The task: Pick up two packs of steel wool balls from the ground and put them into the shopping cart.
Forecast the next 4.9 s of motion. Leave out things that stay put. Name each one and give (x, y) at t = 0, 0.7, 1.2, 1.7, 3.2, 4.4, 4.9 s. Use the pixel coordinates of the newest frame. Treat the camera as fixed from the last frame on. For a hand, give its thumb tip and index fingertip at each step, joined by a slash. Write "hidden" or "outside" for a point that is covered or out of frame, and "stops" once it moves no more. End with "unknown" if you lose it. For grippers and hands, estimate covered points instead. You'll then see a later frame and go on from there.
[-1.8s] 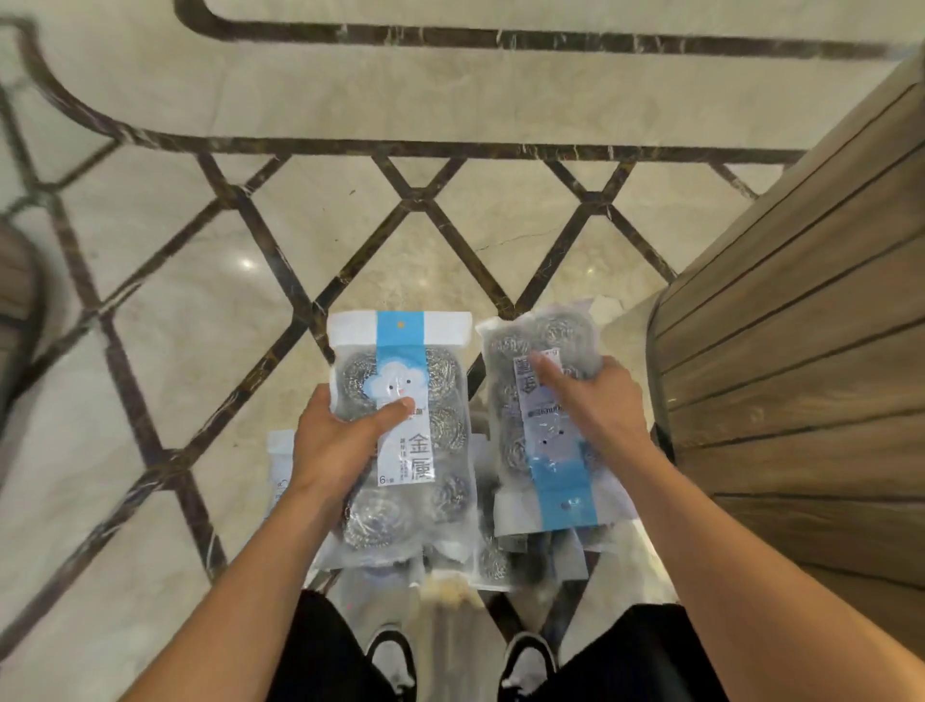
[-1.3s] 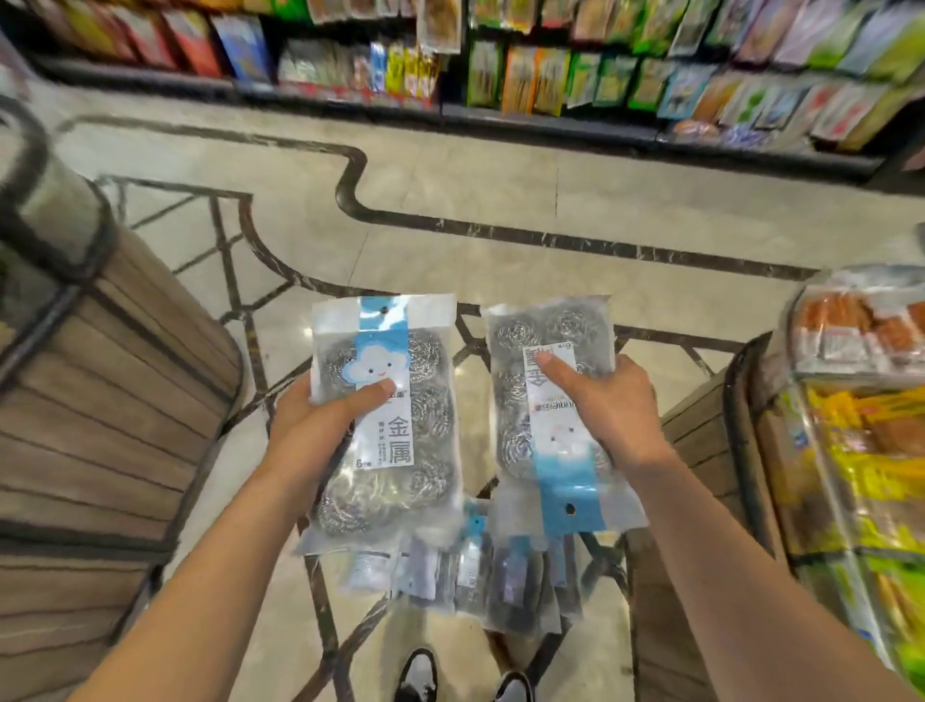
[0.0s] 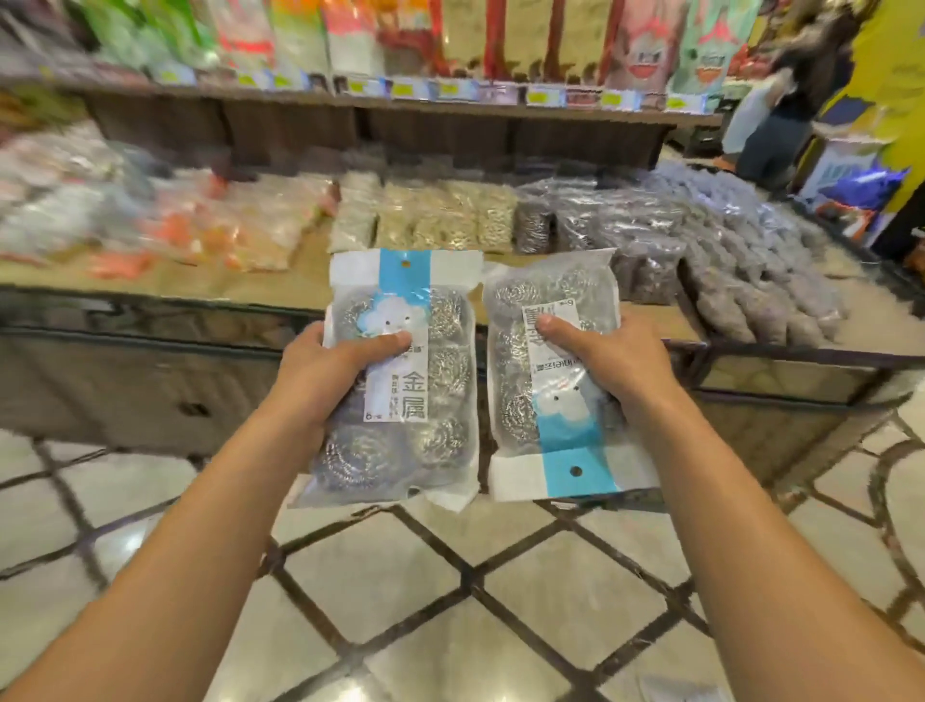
clear pack of steel wool balls: (400, 376) outside outside outside outside outside outside
clear pack of steel wool balls: (559, 376) (107, 340) outside outside outside outside outside
left hand: (407, 343)/(384, 328) outside outside outside outside outside outside
right hand: (539, 319)/(567, 335) (3, 293)/(83, 303) outside outside outside outside outside

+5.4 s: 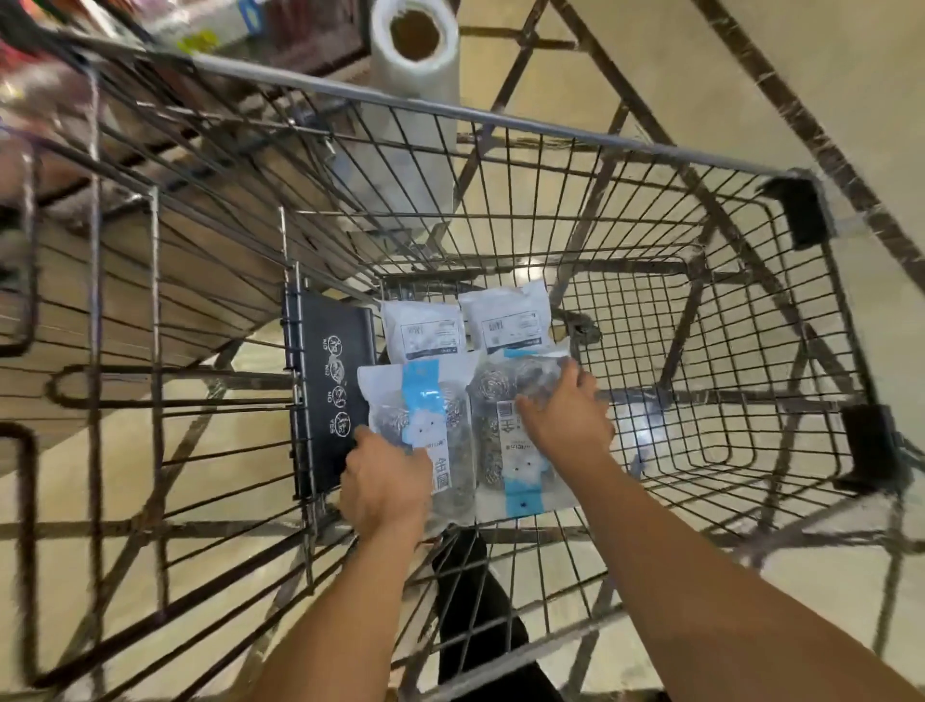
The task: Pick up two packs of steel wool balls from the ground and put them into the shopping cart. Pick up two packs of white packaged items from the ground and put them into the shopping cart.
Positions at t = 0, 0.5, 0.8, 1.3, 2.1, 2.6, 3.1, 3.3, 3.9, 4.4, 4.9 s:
clear pack of steel wool balls: (422, 441) (399, 490) (399, 490) hidden hidden hidden hidden hidden hidden hidden hidden
clear pack of steel wool balls: (520, 431) (509, 469) (509, 469) hidden hidden hidden hidden hidden hidden hidden hidden
left hand: (415, 448)/(374, 444) (18, 481)/outside unknown
right hand: (519, 394)/(567, 358) (250, 358)/(241, 226) unknown

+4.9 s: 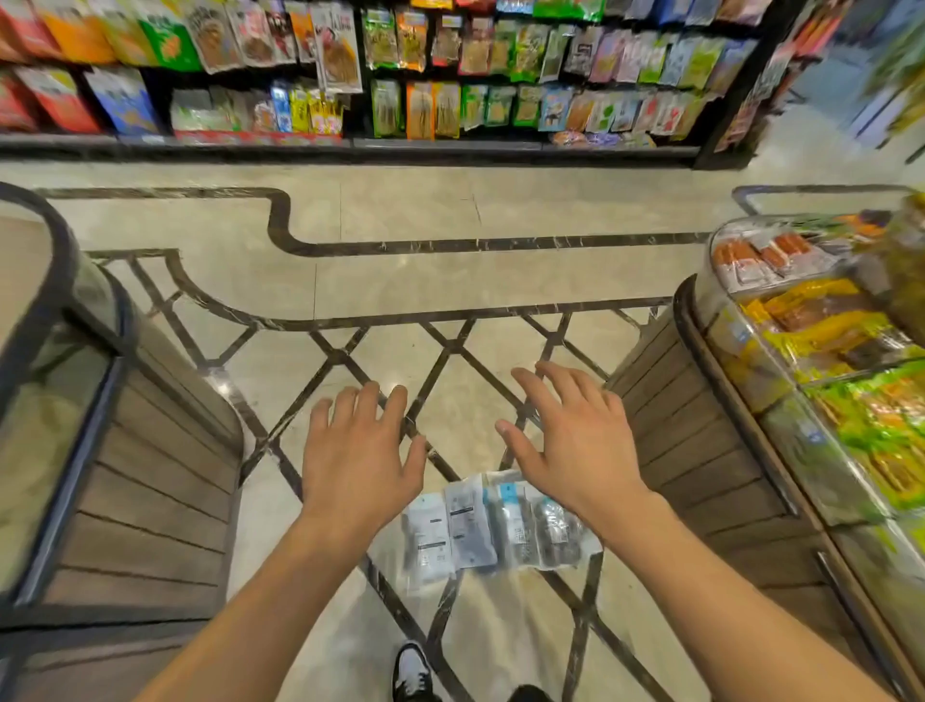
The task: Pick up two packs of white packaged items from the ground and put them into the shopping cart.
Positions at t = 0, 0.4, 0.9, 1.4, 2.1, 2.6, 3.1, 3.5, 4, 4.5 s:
white plastic package: (426, 537) (426, 537) (426, 537) (426, 537) (426, 540) (434, 527) (423, 507) (435, 434) (485, 331) (562, 301)
white plastic package: (470, 522) (470, 522) (470, 522) (470, 522) (468, 522) (467, 514) (477, 500) (514, 441) (616, 340) (736, 344)
left hand: (411, 449)/(386, 414) (418, 436)/(399, 411) (436, 485)/(425, 468) (430, 522)/(417, 510) (429, 533)/(399, 524) (438, 515)/(424, 508) (430, 487)/(413, 486) (440, 418)/(425, 412) (499, 303)/(470, 291) (593, 261)/(556, 244)
right hand: (504, 420)/(522, 380) (475, 413)/(486, 376) (471, 480)/(478, 460) (467, 514)/(475, 497) (458, 511)/(477, 499) (461, 499)/(472, 492) (466, 481)/(483, 479) (506, 413)/(515, 416) (604, 294)/(610, 296) (738, 279)/(734, 284)

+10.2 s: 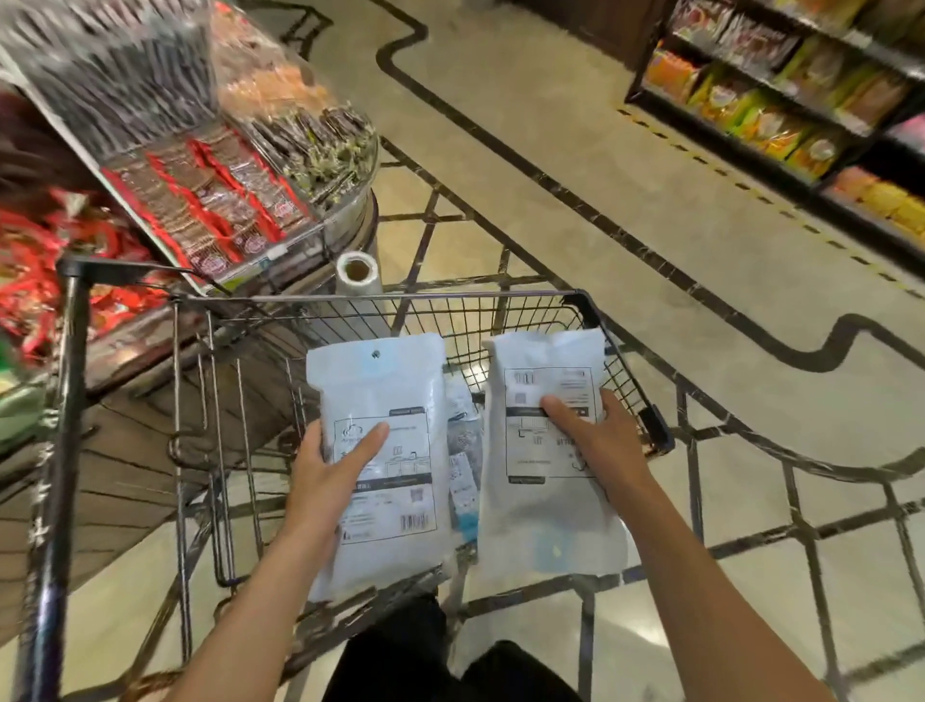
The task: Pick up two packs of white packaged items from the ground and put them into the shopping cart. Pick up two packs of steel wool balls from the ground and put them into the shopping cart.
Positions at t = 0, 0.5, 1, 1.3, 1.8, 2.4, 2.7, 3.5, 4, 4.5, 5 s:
white plastic package: (382, 463) (381, 446) (387, 487) (386, 477) (393, 489) (393, 489) (393, 489) hidden hidden hidden hidden
white plastic package: (549, 452) (492, 417) (453, 458) (452, 458) (453, 461) (453, 461) (453, 461) hidden hidden hidden hidden
left hand: (388, 423)/(356, 408) (387, 424)/(361, 422) (393, 477)/(367, 477) (396, 466)/(359, 476) (379, 472)/(352, 440) (59, 559)/outside unknown
right hand: (543, 402)/(556, 392) (479, 395)/(492, 387) (445, 447)/(455, 431) (440, 441)/(470, 425) (444, 434)/(456, 405) (230, 394)/(203, 318) outside unknown

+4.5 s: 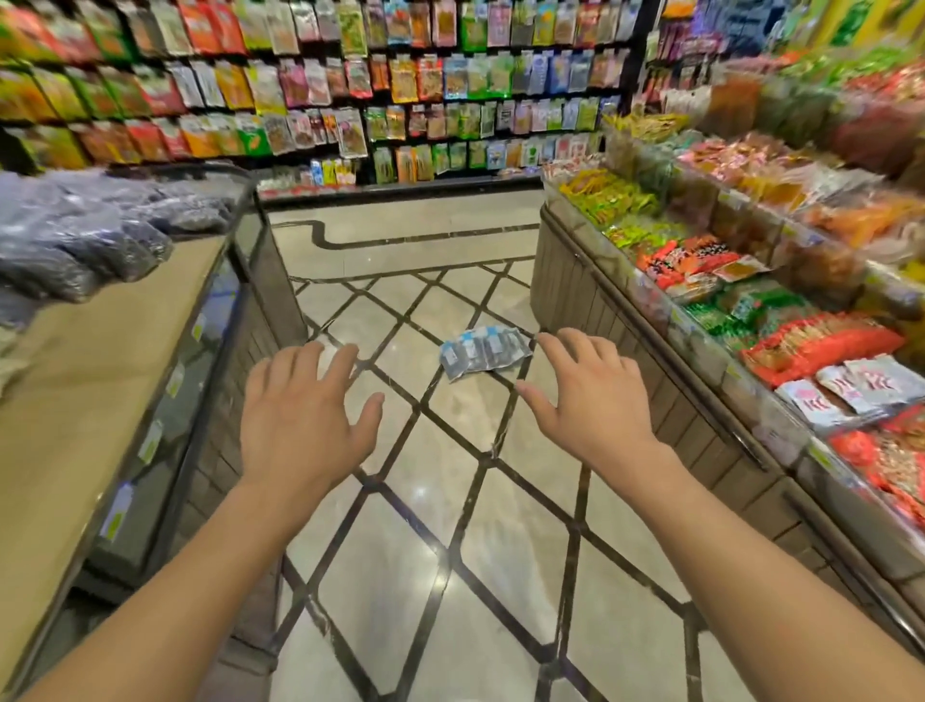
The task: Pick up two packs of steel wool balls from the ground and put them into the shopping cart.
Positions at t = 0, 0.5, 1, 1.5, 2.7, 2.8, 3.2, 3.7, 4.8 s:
clear pack of steel wool balls: (452, 360) (452, 360) (452, 360) (452, 360) (452, 360) (452, 360) (452, 360) (452, 361) (466, 347)
left hand: (374, 398)/(341, 360) (386, 272)/(367, 257) (406, 219)/(392, 208) (425, 183)/(411, 175) (444, 247)/(436, 242) (447, 265)/(440, 260) (460, 324)/(454, 321) (456, 354)/(439, 358) (468, 339)/(457, 340)
right hand: (518, 382)/(543, 338) (473, 266)/(492, 245) (463, 212)/(478, 197) (475, 177)/(487, 168) (483, 221)/(489, 215) (485, 239)/(490, 232) (491, 312)/(495, 306) (492, 342)/(504, 330) (494, 330)/(505, 332)

